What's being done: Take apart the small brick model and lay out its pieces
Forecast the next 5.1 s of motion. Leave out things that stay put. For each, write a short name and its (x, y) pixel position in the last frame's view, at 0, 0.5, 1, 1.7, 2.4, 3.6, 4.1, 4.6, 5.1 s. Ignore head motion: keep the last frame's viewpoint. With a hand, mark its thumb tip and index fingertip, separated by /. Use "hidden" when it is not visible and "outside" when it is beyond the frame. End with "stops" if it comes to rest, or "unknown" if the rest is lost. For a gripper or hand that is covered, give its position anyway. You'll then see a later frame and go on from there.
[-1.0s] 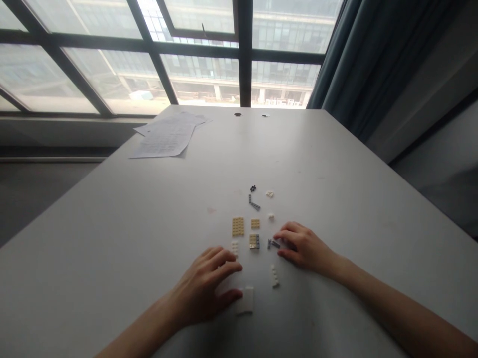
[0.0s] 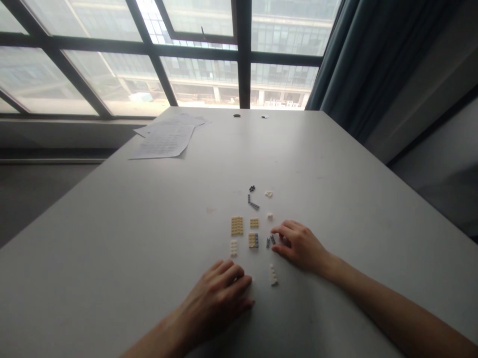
flat white tile piece: (247, 288) (249, 279) stops
narrow white studded strip: (273, 274) (273, 274) (273, 274) (269, 268) (268, 267) (270, 268) (271, 268) (272, 265) (274, 263)
left hand: (250, 299)/(250, 287) (251, 285)/(252, 276) (250, 285)/(252, 274) (238, 267)/(237, 254) (229, 255)/(233, 244) (252, 291)/(250, 271) (249, 284)/(250, 274) (242, 263)/(245, 254) (255, 204)/(254, 207)
right hand: (275, 246)/(272, 235) (270, 248)/(270, 238) (272, 269)/(270, 249) (271, 278)/(269, 259) (298, 239)/(294, 238) (272, 276)/(268, 263) (273, 274)/(268, 260) stops

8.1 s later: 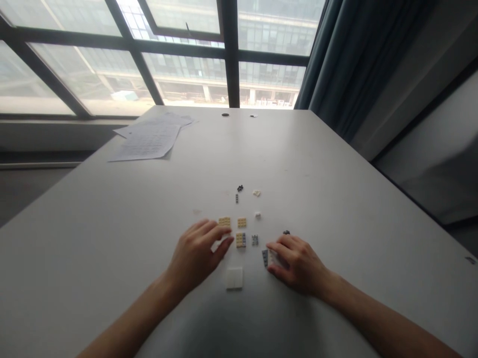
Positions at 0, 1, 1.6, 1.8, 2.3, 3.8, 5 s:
grey studded strip: (237, 199) (237, 199) (237, 199) (237, 198) (255, 233) (262, 255) hidden
left hand: (231, 239)/(231, 236) (211, 232)/(213, 233) (231, 207)/(232, 194) (236, 202)/(237, 192) (253, 238)/(254, 227) (259, 258)/(260, 246) (258, 270)/(255, 271)
right hand: (270, 266)/(267, 249) (271, 262)/(266, 249) (270, 261)/(267, 245) (271, 259)/(267, 245) (269, 265)/(265, 248) (273, 264)/(266, 246) (273, 262)/(267, 260)

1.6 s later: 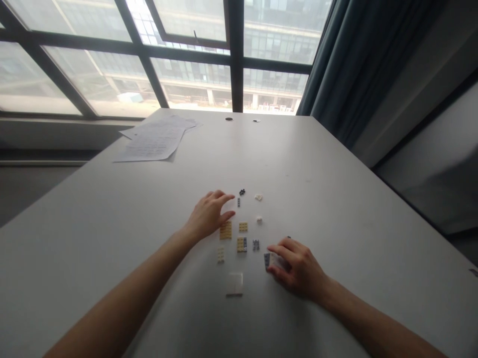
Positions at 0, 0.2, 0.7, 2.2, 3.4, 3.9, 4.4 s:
grey studded strip: (239, 203) (239, 202) (257, 238) (263, 262) hidden (269, 256) (269, 257)
left hand: (233, 211)/(235, 198) (238, 206)/(239, 196) (255, 243)/(256, 232) (260, 264)/(261, 252) (259, 277)/(256, 277) (260, 272)/(258, 272) (262, 283)/(265, 273)
right hand: (271, 267)/(268, 251) (272, 266)/(268, 250) (270, 272)/(266, 254) (274, 270)/(267, 252) (274, 268)/(267, 266) (273, 262)/(269, 256) (273, 270)/(266, 265)

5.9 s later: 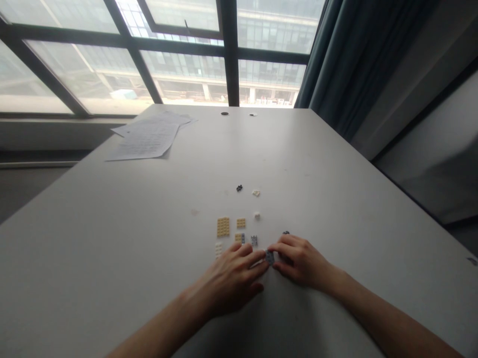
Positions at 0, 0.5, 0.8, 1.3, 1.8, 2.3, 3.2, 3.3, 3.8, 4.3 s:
black square brick: (286, 234) (286, 234) (286, 234) (286, 234) (287, 234) (275, 233) stops
cluster of tiny white pieces: (256, 193) (256, 193) (256, 193) (256, 193) (256, 193) (256, 193) (256, 193) (256, 193) (254, 193) (272, 212)
left hand: (262, 287)/(270, 269) (262, 284)/(271, 266) (243, 247)/(250, 234) (211, 218)/(213, 212) (209, 220)/(211, 215) (211, 222)/(215, 220) stops
right hand: (277, 263)/(268, 253) (276, 264)/(267, 251) (277, 255)/(272, 245) (296, 228)/(292, 222) (296, 237)/(283, 229) (279, 234)/(272, 231) (276, 233)/(271, 215) (272, 227)/(265, 212) (256, 194)/(255, 192) (275, 215)/(271, 214)

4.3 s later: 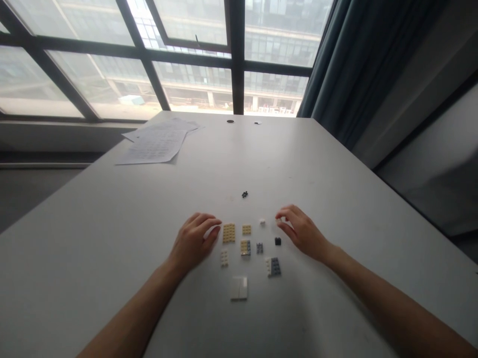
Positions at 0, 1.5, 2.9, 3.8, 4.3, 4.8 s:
cluster of tiny white pieces: (279, 220) (291, 262) stops
cluster of tiny black pieces: (244, 194) (249, 199) (285, 232) stops
white studded plate: (223, 259) (223, 259) (223, 259) (263, 269) stops
left hand: (217, 228)/(221, 226) (217, 228)/(221, 226) (221, 240)/(223, 236) (265, 275)/(261, 269) (258, 264)/(257, 251) (230, 242)/(233, 226)
right hand: (281, 222)/(277, 221) (250, 201)/(247, 201) (294, 233)/(287, 229) (287, 247)/(281, 243) (290, 242)/(284, 239) (292, 236)/(287, 234)

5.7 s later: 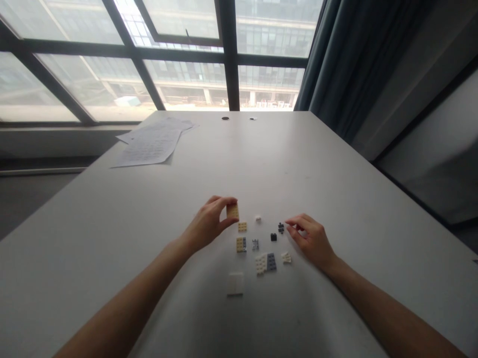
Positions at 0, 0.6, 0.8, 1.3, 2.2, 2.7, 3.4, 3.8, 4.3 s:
large tan plate: (232, 211) (285, 201) stops
small white brick: (258, 219) (258, 219) (258, 219) (258, 219) (299, 196) (299, 196) (299, 196) hidden hidden
small tan plate: (242, 227) (242, 227) (242, 227) (242, 227) (242, 227) (242, 227) (242, 228) (297, 204) (297, 204)
left hand: (237, 217)/(236, 204) (287, 207)/(289, 194) (290, 206)/(289, 191) (213, 221)/(213, 215) (211, 234)/(212, 230) stops
right hand: (290, 226)/(286, 226) (299, 217)/(295, 217) (299, 216)/(295, 217) (289, 223)/(286, 219) (300, 192)/(300, 193) (280, 201)/(278, 193) (244, 229)/(241, 227) (299, 204)/(295, 203) (298, 206)/(294, 204)

